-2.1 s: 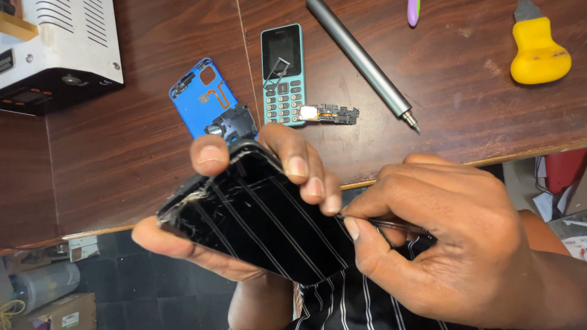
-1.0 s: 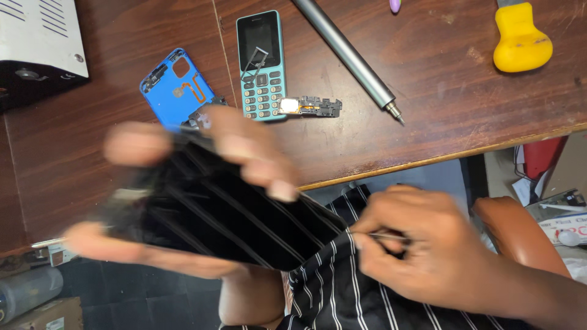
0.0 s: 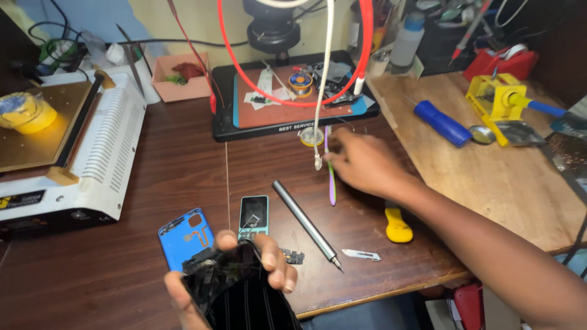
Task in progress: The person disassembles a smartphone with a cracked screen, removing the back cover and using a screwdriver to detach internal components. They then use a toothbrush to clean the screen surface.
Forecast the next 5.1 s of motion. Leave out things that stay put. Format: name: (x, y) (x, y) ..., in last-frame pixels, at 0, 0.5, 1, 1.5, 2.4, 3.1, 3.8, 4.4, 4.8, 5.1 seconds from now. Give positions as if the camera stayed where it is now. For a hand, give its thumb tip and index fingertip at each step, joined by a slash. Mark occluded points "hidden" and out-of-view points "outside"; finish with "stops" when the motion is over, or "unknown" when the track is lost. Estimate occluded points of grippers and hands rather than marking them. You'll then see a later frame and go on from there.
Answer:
black smartphone with cracked screen: (240, 295) (236, 282) (240, 279) (242, 272) (246, 282) (236, 294) (235, 316) (257, 317) (260, 321) (248, 307)
purple and green toothbrush: (330, 167) (418, 69) (433, 19) (435, 9) (432, 4) (433, 6) (409, 101) (354, 312) (348, 321) outside
left hand: (163, 279)/(226, 242) (175, 274)/(234, 243) (199, 273)/(250, 250) (207, 264)/(259, 243) (201, 269)/(257, 251) (189, 277)/(249, 256) (136, 278)/(199, 236) (178, 250)/(237, 225) (185, 245)/(243, 229) (177, 244)/(232, 222)
right hand: (334, 158)/(337, 143) (415, 84)/(409, 58) (435, 34)/(426, 10) (444, 36)/(423, 15) (435, 30)/(414, 12) (433, 34)/(416, 12) outside (385, 320)/(358, 293) (386, 326)/(355, 308) outside

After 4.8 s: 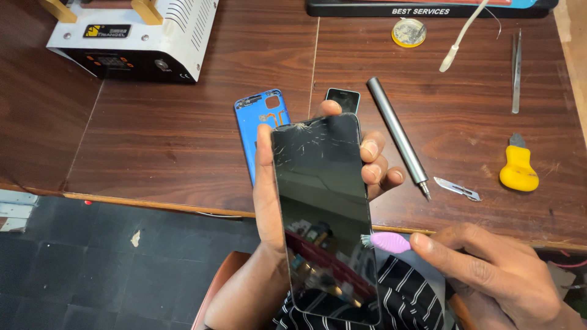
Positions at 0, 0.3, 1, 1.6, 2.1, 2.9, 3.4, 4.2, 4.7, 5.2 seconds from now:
black smartphone with cracked screen: (325, 218) (314, 202) (324, 202) (323, 206) (324, 206) (331, 166) (326, 157) (315, 158) (327, 130) (348, 125)
purple and green toothbrush: (431, 248) (444, 282) (435, 248) (432, 231) (435, 226) (443, 257) (426, 274) (419, 265) (431, 245) (447, 225)
left hand: (260, 124)/(331, 120) (253, 121)/(319, 109) (255, 118)/(327, 116) (248, 122)/(326, 119) (248, 122)/(330, 117) (249, 100)/(316, 82) (240, 117)/(290, 89) (228, 158)/(268, 100) (242, 91)/(287, 53) (268, 58)/(322, 39)
right hand: (441, 264)/(419, 238) (448, 295)/(414, 276) (457, 266)/(418, 238) (446, 259)/(422, 219) (445, 254)/(422, 215) (435, 275)/(424, 250) (420, 279)/(402, 253) (415, 271)/(396, 246) (431, 251)/(410, 225) (433, 233)/(425, 210)

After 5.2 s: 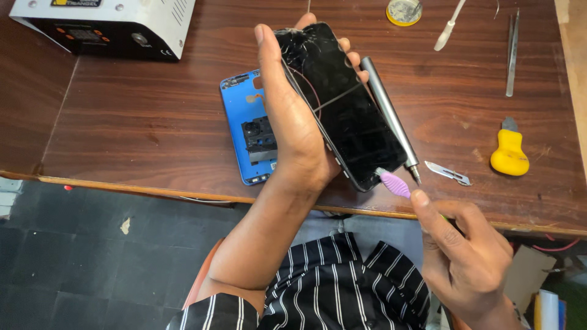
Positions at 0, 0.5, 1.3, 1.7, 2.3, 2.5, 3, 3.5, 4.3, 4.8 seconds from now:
black smartphone with cracked screen: (339, 108) (336, 104) (327, 104) (326, 105) (329, 109) (326, 108) (333, 124) (338, 134) (338, 142) (337, 143)
purple and green toothbrush: (437, 211) (432, 231) (422, 231) (419, 237) (458, 225) (441, 239) (433, 218) (430, 202) stops
left hand: (255, 34)/(313, 15) (238, 37)/(315, 11) (227, 40)/(326, 34) (226, 45)/(321, 36) (229, 49)/(313, 25) (232, 49)/(310, 26) (258, 38)/(336, 29) (269, 40)/(352, 37) (276, 39)/(364, 36) (282, 35)/(366, 34)
right hand: (423, 218)/(415, 195) (420, 233)/(420, 205) (420, 236)/(418, 204) (421, 244)/(415, 209) (448, 234)/(455, 204) (428, 239)/(436, 209) (428, 234)/(432, 195) (422, 217)/(425, 177) (420, 220)/(422, 187) (417, 221)/(420, 189)

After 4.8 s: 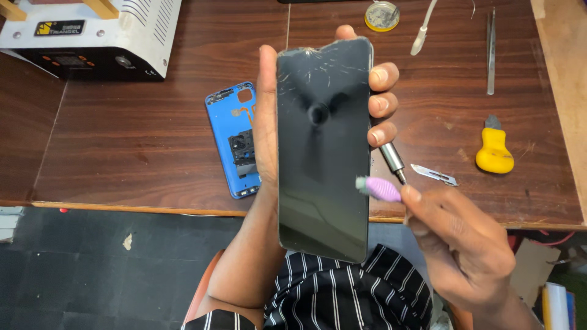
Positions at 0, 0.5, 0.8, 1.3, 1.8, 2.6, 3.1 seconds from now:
black smartphone with cracked screen: (323, 151) (323, 156) (325, 157) (325, 160) (327, 160) (326, 156) (314, 170)
purple and green toothbrush: (422, 205) (440, 196) (432, 200) (430, 197) (430, 218) (500, 179) (461, 141)
left hand: (261, 49)/(342, 44) (266, 50)/(344, 54) (266, 51)/(346, 58) (270, 51)/(348, 63) (271, 55)/(349, 62) (265, 50)/(346, 60) (242, 82)/(328, 82)
right hand: (410, 222)/(409, 191) (426, 212)/(427, 181) (424, 217)/(418, 181) (433, 219)/(417, 183) (432, 235)/(415, 201) (490, 204)/(494, 169) (460, 158)/(470, 136)

